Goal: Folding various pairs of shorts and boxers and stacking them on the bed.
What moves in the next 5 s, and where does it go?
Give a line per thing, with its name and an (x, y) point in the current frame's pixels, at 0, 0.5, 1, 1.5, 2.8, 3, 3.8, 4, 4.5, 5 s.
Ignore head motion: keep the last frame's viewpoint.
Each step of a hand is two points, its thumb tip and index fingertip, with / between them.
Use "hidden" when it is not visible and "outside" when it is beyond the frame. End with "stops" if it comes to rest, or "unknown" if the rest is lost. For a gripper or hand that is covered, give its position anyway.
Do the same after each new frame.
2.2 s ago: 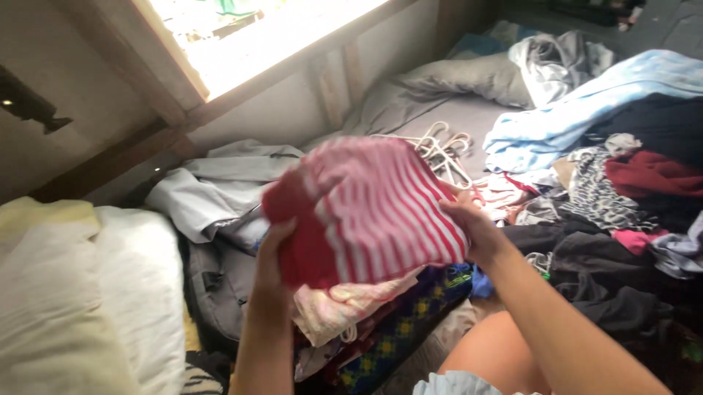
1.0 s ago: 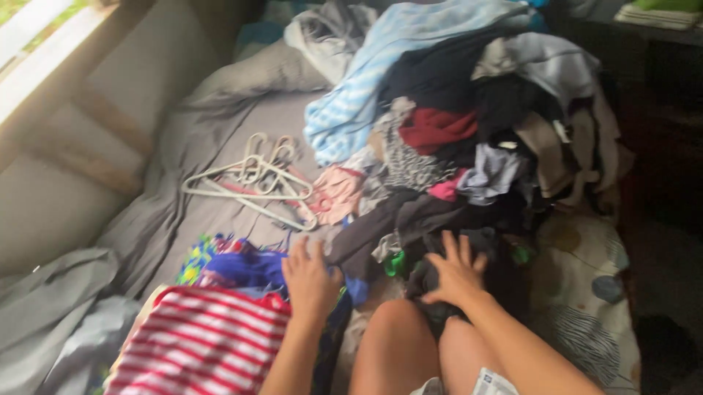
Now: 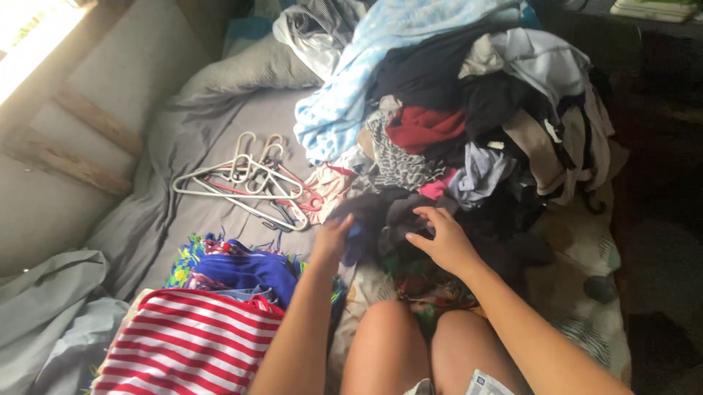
navy blue shorts: (351, 241) (407, 224) (418, 210) (402, 211) outside outside (223, 106) (248, 90) outside outside
pink plastic hanger: hidden hidden hidden hidden outside outside outside outside (228, 15) (228, 15)
rust brown garment: hidden (386, 172) (379, 167) (406, 154) (315, 34) outside stops
left hand: (352, 216)/(352, 225) (465, 234)/(445, 244) (367, 198)/(381, 209) (374, 186)/(384, 189) outside outside (293, 104)/(284, 101) (295, 56)/(299, 69) outside (311, 9)/(313, 1)
right hand: (409, 239)/(417, 212) (430, 226)/(435, 205) (445, 184)/(434, 177) (434, 187)/(416, 174) outside outside outside outside (436, 74)/(428, 75) outside

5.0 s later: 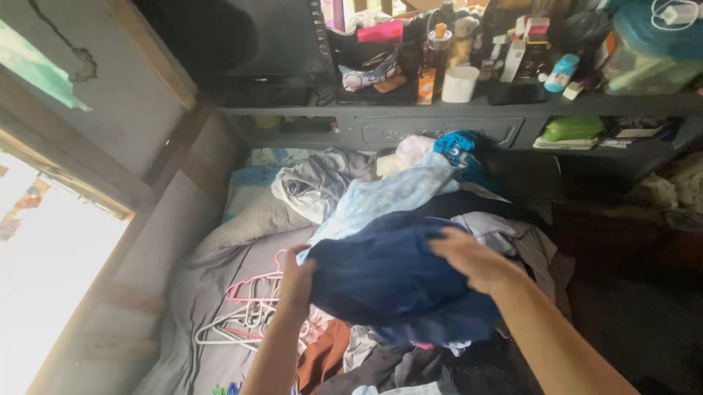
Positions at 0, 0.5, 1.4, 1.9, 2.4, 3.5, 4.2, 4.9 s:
navy blue shorts: (395, 280) (445, 303) (457, 236) (421, 258) (420, 290) (450, 221) (425, 237) (414, 253)
left hand: (323, 265)/(321, 245) (427, 270)/(432, 254) (427, 229)/(470, 187) (379, 226)/(412, 241) (418, 269)/(436, 254) (396, 257)/(404, 250) (377, 175)/(425, 173) (374, 161)/(424, 173)
right hand: (423, 240)/(415, 242) (433, 257)/(437, 245) (441, 228)/(431, 216) (448, 197)/(431, 201) (473, 171)/(460, 166) (528, 155)/(491, 162) (453, 249)/(447, 239) (453, 214)/(447, 214)

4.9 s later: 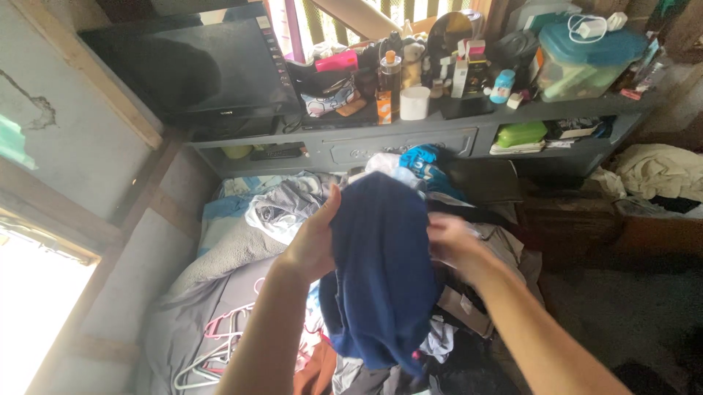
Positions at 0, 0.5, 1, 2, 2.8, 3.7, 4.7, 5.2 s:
navy blue shorts: (381, 269) (390, 257) (392, 232) (417, 277) (400, 227) (398, 234) (406, 242) (422, 229)
left hand: (331, 185)/(382, 193) (416, 185)/(413, 194) (330, 188)/(304, 203) (367, 165)/(404, 189) (290, 193)/(307, 184) (302, 256)/(289, 248) (324, 195)/(315, 184) (404, 217)/(409, 182)
right hand: (416, 228)/(411, 228) (350, 284)/(348, 269) (421, 222)/(438, 219) (405, 263)/(365, 250) (475, 186)/(478, 172) (513, 146)/(506, 145) (485, 148)/(489, 150) (413, 204)/(429, 144)

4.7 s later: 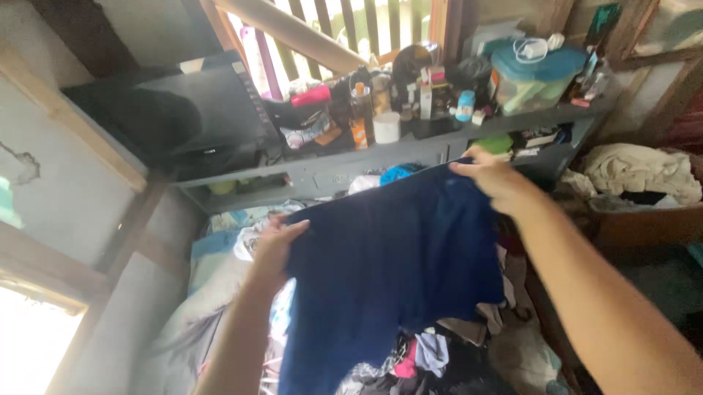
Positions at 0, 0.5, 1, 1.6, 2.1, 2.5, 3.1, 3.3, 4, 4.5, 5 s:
navy blue shorts: (390, 263) (398, 248) (395, 257) (410, 299) (396, 278) (392, 280) outside outside outside outside hidden
large black garment: hidden hidden hidden (434, 227) (434, 227) (434, 227) (434, 227) (434, 227) (434, 227) (434, 227) (363, 270)
left hand: (305, 226)/(297, 215) (376, 238)/(381, 205) (364, 220)/(361, 202) (387, 355)/(390, 337) (366, 308)/(354, 314) (356, 298)/(359, 303) outside outside outside (361, 339)/(337, 319) (358, 314)/(355, 302)
right hand: (452, 166)/(456, 168) (388, 225)/(395, 167) (442, 197)/(431, 183) (476, 336)/(461, 327) (440, 283)/(454, 283) (434, 284)/(440, 289) outside outside outside (368, 331)/(363, 326) (416, 328)/(412, 327)

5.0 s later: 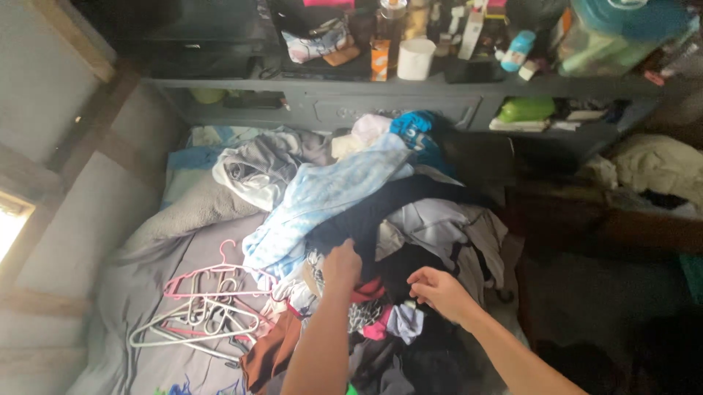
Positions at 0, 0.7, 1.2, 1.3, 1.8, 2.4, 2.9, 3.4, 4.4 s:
beige underwear: (390, 238) (390, 238) (352, 233) (354, 242) (336, 271) (296, 267) (316, 259) (306, 269) (337, 347)
large black garment: (368, 214) (328, 204) (300, 219) (296, 215) (326, 211) (326, 211) (326, 211) (326, 211) (333, 253)
left hand: (351, 258)/(349, 245) (288, 211)/(287, 202) (295, 241)/(275, 224) (328, 260)/(307, 215) (300, 273)/(312, 255) (278, 235)/(265, 216) (348, 274)/(346, 240) (359, 283)/(348, 237) (363, 290)/(356, 281)
right hand: (416, 287)/(411, 284) (375, 271)/(374, 254) (379, 181)/(373, 165) (360, 184)/(351, 171) (390, 218)/(389, 212) (380, 249)/(375, 247) (405, 250)/(397, 249) (408, 254)/(403, 252) (433, 236)/(410, 228)

